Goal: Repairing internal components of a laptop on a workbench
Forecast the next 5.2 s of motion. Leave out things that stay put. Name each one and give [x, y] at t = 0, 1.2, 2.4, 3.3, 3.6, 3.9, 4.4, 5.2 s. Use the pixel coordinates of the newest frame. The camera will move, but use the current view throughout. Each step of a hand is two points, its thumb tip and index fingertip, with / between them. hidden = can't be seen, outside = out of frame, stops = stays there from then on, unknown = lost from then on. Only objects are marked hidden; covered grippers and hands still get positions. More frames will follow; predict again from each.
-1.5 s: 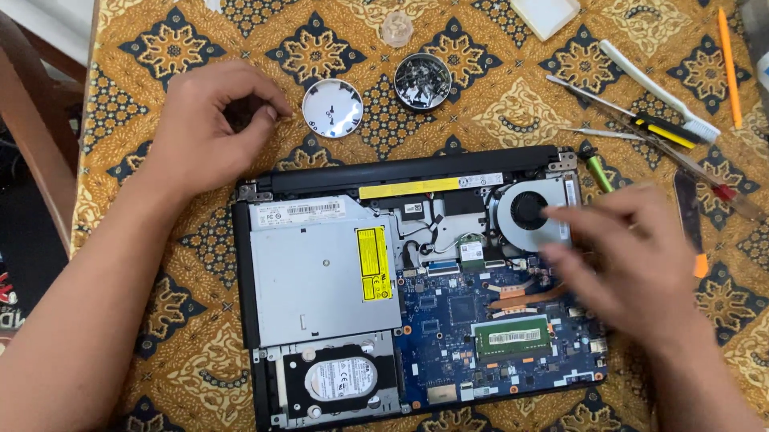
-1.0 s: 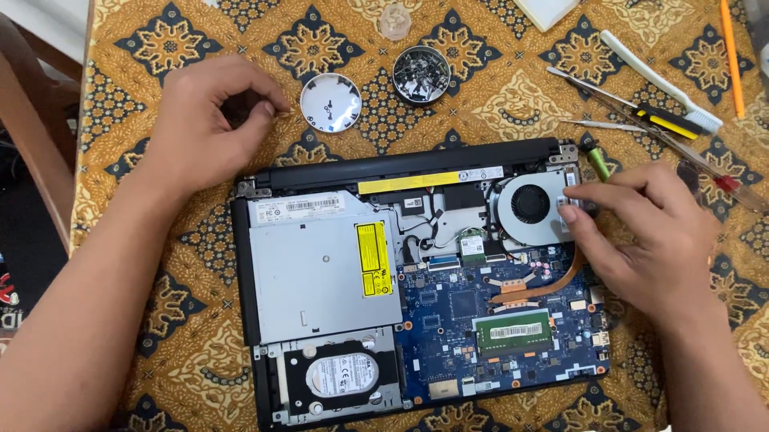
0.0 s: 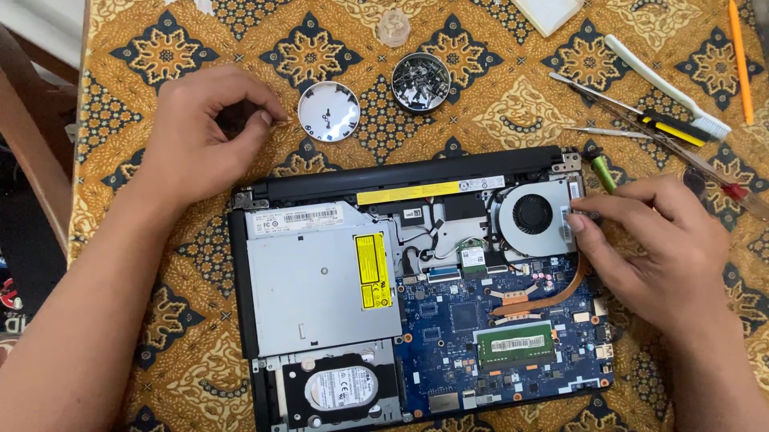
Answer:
left hand: [258, 121]/[281, 117] [255, 122]/[280, 118] [256, 123]/[280, 118] [257, 121]/[281, 119] [256, 122]/[280, 120] [255, 120]/[279, 116] [307, 417]/[309, 262] outside/[296, 339]
right hand: [576, 215]/[580, 202] [570, 219]/[572, 204] [568, 218]/[569, 203] [567, 215]/[568, 203] [567, 218]/[568, 203] [567, 219]/[568, 202] [589, 333]/[609, 269] [571, 396]/[611, 315]

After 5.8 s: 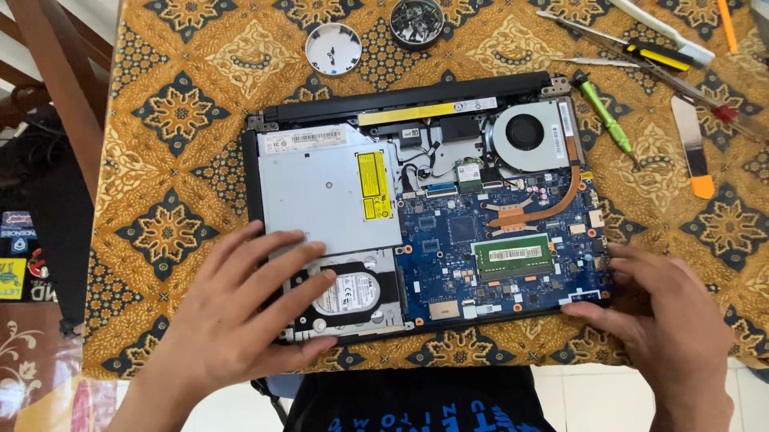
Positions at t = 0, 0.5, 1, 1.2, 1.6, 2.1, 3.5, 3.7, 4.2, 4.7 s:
metal tweezers: [675, 82] [675, 82] [675, 82] [675, 82] [675, 82] [692, 93] hidden [548, 342] [527, 318] [513, 321]
left hand: [342, 339]/[333, 276] [409, 330]/[416, 275] [325, 151]/[294, 85] [322, 144]/[300, 91] [291, 129]/[290, 108] [286, 129]/[282, 106] [288, 127]/[283, 106] [284, 126]/[282, 107] [286, 117]/[284, 108] [285, 119]/[286, 110]
right hand: [570, 314]/[612, 264] [663, 191]/[682, 160] [612, 231]/[613, 213] [571, 229]/[587, 221] [683, 104]/[683, 97] [704, 98]/[701, 94] [634, 310]/[603, 281] [561, 359]/[546, 333] [543, 337]/[536, 313] [531, 333]/[521, 313]

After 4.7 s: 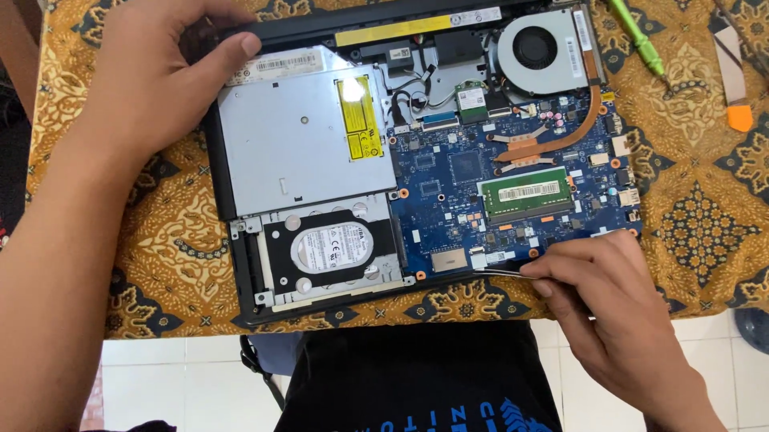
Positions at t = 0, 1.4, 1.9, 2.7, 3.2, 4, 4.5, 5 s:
metal tweezers: [520, 275] [529, 275] [546, 275] [540, 279] [533, 277] [527, 278] [536, 280] [539, 281]
left hand: [251, 36]/[251, 25] [452, 286]/[447, 252] [461, 281]/[463, 251] [461, 263]/[449, 262] [461, 262]/[451, 261] [453, 254]/[446, 263] [458, 253]/[445, 263] [461, 252]/[444, 262]
right hand: [542, 287]/[530, 264] [547, 288]/[540, 261] [559, 287]/[554, 263] [548, 284]/[541, 267] [538, 281]/[533, 267] [542, 285]/[527, 270] [555, 289]/[547, 270] [556, 289]/[545, 270]

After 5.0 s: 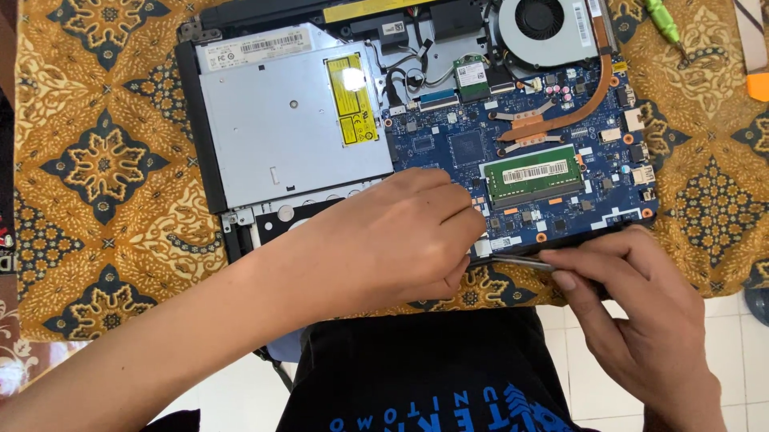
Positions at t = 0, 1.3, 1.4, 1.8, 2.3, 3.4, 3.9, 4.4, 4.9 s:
right hand: [559, 271]/[547, 251] [549, 264]/[535, 252] [547, 261]/[535, 251] [544, 262]/[532, 251] [548, 267]/[532, 253] [550, 260]/[538, 254] [551, 260]/[543, 247] [548, 257]/[538, 249] [545, 274]/[544, 267]

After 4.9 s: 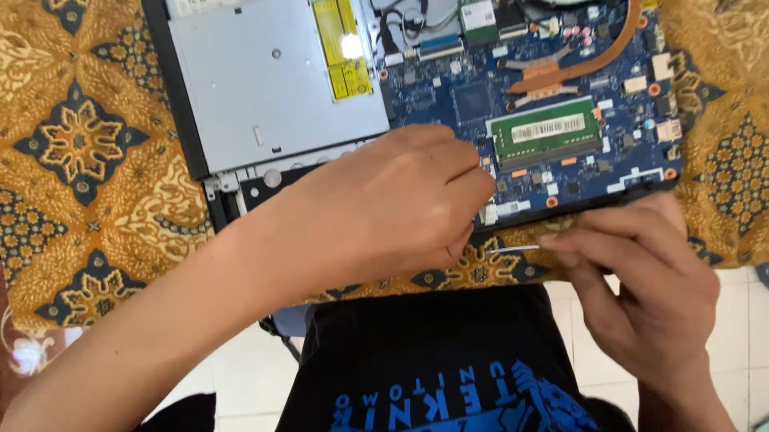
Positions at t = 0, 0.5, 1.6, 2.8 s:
metal tweezers: [541, 247] [575, 254] [470, 322] [472, 322]
left hand: [450, 204]/[450, 219] [454, 217]/[445, 218] [448, 236]/[438, 205] [442, 243]/[437, 209]
right hand: [552, 253]/[551, 246] [595, 254]/[585, 231] [460, 317]/[442, 286] [479, 309]/[455, 298]

